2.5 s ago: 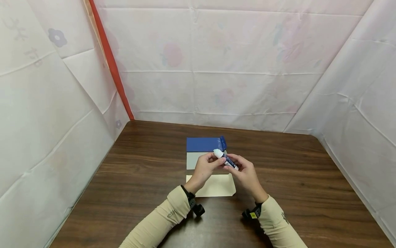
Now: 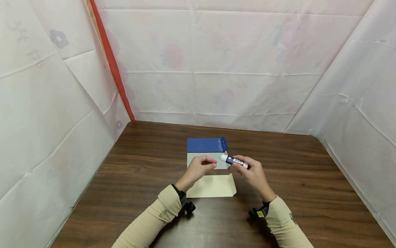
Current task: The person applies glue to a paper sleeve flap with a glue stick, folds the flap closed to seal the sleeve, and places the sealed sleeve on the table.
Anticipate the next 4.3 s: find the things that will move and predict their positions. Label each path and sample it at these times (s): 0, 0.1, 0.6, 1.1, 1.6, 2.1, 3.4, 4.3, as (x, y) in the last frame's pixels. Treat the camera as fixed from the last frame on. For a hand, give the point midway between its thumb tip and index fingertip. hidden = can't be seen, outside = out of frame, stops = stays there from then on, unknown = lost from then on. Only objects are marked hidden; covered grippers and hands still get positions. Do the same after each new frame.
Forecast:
white and blue glue stick: (235, 162) (235, 162) (236, 163) (235, 167) (235, 170) (235, 174) (234, 178) (233, 176)
left hand: (211, 165) (211, 166) (209, 169) (209, 175) (210, 181) (209, 186) (206, 190) (207, 189)
right hand: (229, 162) (229, 162) (229, 163) (227, 167) (227, 170) (227, 175) (224, 181) (224, 179)

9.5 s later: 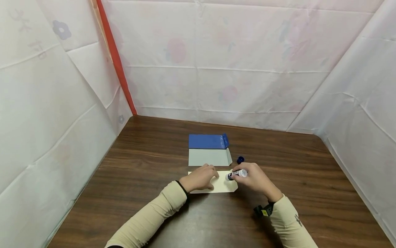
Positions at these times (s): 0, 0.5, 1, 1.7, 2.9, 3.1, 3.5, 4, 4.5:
white and blue glue stick: (237, 175) (241, 170) (245, 168) (253, 166) stops
left hand: (211, 184) (214, 182) (218, 181) (224, 180) (224, 177) (223, 180) (219, 186) (224, 181) (222, 185)
right hand: (227, 175) (232, 170) (237, 167) (245, 165) stops

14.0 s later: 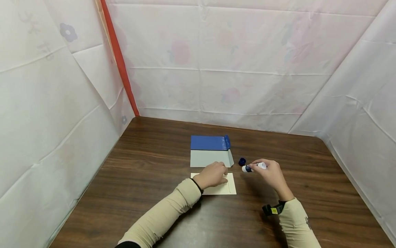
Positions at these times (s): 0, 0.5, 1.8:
white and blue glue stick: (254, 167) (252, 166) (247, 159)
left hand: (222, 180) (218, 173) (208, 160)
right hand: (247, 166) (245, 165) (239, 158)

